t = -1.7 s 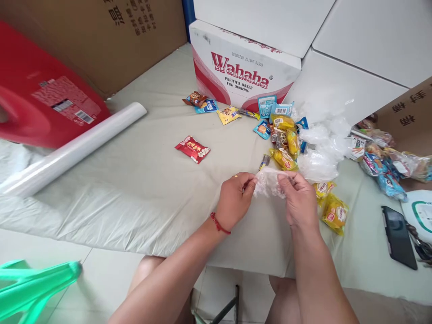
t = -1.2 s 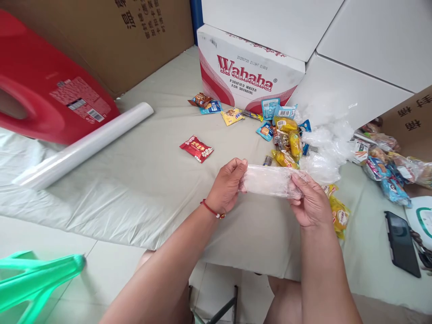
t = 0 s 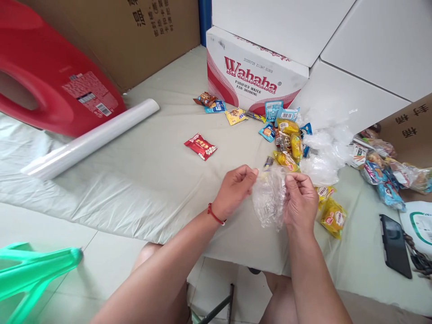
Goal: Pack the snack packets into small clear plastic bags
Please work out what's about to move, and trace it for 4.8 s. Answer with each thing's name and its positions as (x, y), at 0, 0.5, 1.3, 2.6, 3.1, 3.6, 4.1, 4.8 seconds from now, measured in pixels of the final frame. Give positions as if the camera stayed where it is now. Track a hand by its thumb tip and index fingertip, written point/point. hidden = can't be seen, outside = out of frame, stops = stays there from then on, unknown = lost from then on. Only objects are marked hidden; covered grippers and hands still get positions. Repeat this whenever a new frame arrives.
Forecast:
clear plastic film sheet: (269, 197) (269, 200) (256, 174) (269, 200) (258, 198) (263, 205) (239, 211) (254, 203)
left hand: (260, 169)/(251, 184) (265, 179)/(259, 182) (225, 160)/(219, 159) (228, 195)/(239, 197) (240, 195)/(239, 190) (239, 210)/(243, 216) (225, 196)/(234, 177) (223, 192)/(234, 175)
right hand: (288, 176)/(290, 177) (276, 180)/(278, 182) (299, 181)/(302, 184) (317, 192)/(315, 176) (267, 198)/(270, 198) (279, 200)/(278, 201) (251, 205)/(254, 208) (298, 193)/(300, 195)

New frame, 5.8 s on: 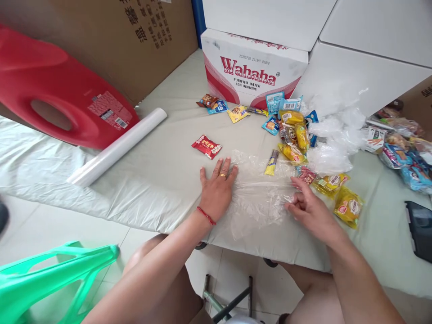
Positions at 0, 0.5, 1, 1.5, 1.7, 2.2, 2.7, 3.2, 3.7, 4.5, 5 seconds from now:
clear plastic film sheet: (259, 196) (265, 203) (270, 205) (258, 208) (258, 209) (263, 211) (252, 207) (251, 211) stops
blue snack packet: (271, 126) (271, 126) (271, 126) (271, 126) (271, 126) (271, 126) (271, 126) (271, 126) (259, 139) (263, 142) (233, 191)
left hand: (225, 181)/(238, 169) (222, 186)/(233, 169) (231, 178)/(234, 169) (247, 182)/(249, 173) (248, 185)/(251, 170) (250, 183)/(252, 167) (250, 181)/(253, 166) (239, 177)/(240, 161) (239, 178)/(241, 163) (237, 178)/(240, 164) (235, 175)/(240, 163)
right hand: (287, 204)/(288, 180) (334, 197)/(333, 189) (217, 237)/(219, 208) (216, 246)/(204, 240) (239, 217)/(242, 189) (279, 212)/(276, 190) (265, 187)/(264, 170) (279, 126)/(277, 130) (253, 144)/(255, 134) (270, 138)/(268, 136) (267, 161)/(270, 161)

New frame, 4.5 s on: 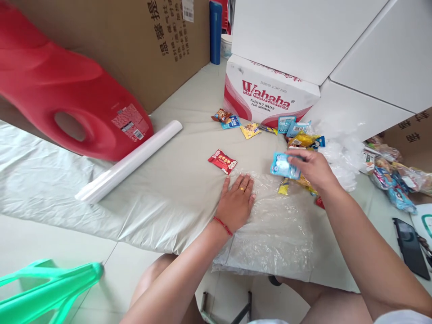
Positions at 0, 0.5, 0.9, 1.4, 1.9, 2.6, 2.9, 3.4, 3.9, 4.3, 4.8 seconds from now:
clear plastic film sheet: (270, 225) (270, 225) (270, 225) (270, 225) (270, 225) (270, 225) (270, 225) (270, 225) (270, 235) (266, 240) (261, 243)
blue snack packet: (285, 166) (272, 216) (272, 216) (272, 216) (272, 216) (270, 209) (263, 225) hidden hidden hidden hidden
brown and white snack packet: (299, 155) (299, 155) (300, 152) (295, 176) (267, 209) (262, 218) (263, 211) (264, 213) (264, 214) stops
left hand: (255, 195)/(255, 181) (253, 193)/(255, 180) (253, 194)/(255, 180) (253, 194)/(255, 181) (251, 194)/(255, 181) (250, 193)/(255, 180) (250, 192)/(254, 180) (255, 194)/(249, 178) (253, 207)/(249, 181) (247, 206)/(241, 179) (245, 208)/(255, 209)
right hand: (286, 160)/(283, 156) (284, 180)/(284, 180) (291, 163)/(292, 162) (308, 175)/(296, 170) (270, 204)/(263, 191) (262, 233)/(259, 209) (268, 223)/(258, 206) (274, 193)/(271, 180) (270, 186)/(270, 188) (268, 236)/(254, 227) (268, 230)/(252, 225)

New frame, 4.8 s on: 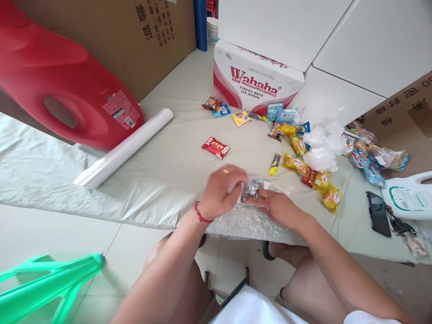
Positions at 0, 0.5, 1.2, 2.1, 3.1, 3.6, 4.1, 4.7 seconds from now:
clear plastic film sheet: (253, 214) (258, 210) (259, 211) (247, 190) (245, 191) (266, 199) (269, 201) (272, 195)
brown and white snack packet: (252, 191) (256, 193) (257, 193) (247, 189) (247, 191) (257, 194) (262, 197) hidden
left hand: (238, 184)/(246, 185) (249, 199)/(261, 191) (250, 199)/(261, 190) (235, 190)/(242, 179) (231, 179)/(230, 182) (254, 194)/(255, 196) (256, 196)/(248, 187) (264, 200)/(269, 202)
right hand: (260, 205)/(245, 202) (302, 196)/(295, 193) (287, 221)/(285, 215) (254, 179)/(253, 182) (253, 190)/(246, 187) (271, 181)/(268, 175) (277, 196)/(277, 187) (274, 195)/(271, 195)

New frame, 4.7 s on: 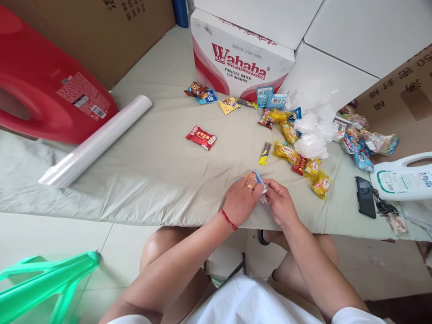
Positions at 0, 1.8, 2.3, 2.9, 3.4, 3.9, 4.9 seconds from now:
clear plastic film sheet: (260, 184) (354, 154) (354, 155) stops
blue snack packet: (258, 178) (351, 151) hidden hidden (350, 157) stops
clear plastic film sheet: hidden hidden (313, 126) (315, 121) (278, 159) (289, 161) (284, 159)
small crumpled plastic wad: hidden hidden hidden hidden (261, 156) (257, 129) (257, 129)
left hand: (253, 190)/(258, 192) (270, 177)/(265, 179) (252, 172)/(255, 169) (259, 168)/(258, 167) (268, 159)/(264, 168) (267, 147)/(263, 153) (280, 163)/(271, 169)
right hand: (262, 185)/(260, 185) (349, 147)/(346, 148) (324, 123)/(322, 126) (316, 124)/(321, 127) (283, 163)/(283, 165) (299, 166)/(298, 166) (288, 166)/(287, 167)

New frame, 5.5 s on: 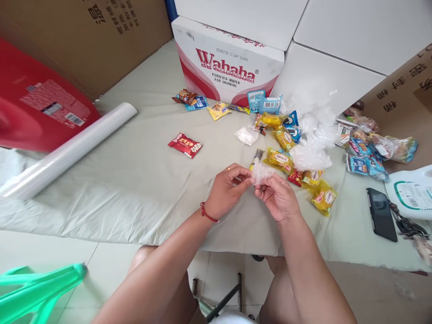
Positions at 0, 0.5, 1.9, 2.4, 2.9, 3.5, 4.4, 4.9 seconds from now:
clear plastic film sheet: (261, 174) (238, 168) (246, 177) (245, 192) (242, 196) (238, 182) (243, 187) (241, 182)
left hand: (256, 178)/(253, 176) (228, 156)/(221, 163) (230, 169)/(230, 173) (245, 177)/(242, 180) (241, 174)/(237, 183) (236, 171)/(234, 174) (228, 161)/(222, 160) (231, 169)/(234, 175)
right hand: (262, 179)/(265, 178) (257, 182)/(257, 173) (268, 171)/(268, 168) (259, 179)/(256, 177) (256, 181)/(253, 181) (241, 185)/(244, 186) (269, 177)/(272, 184) (255, 184)/(262, 190)

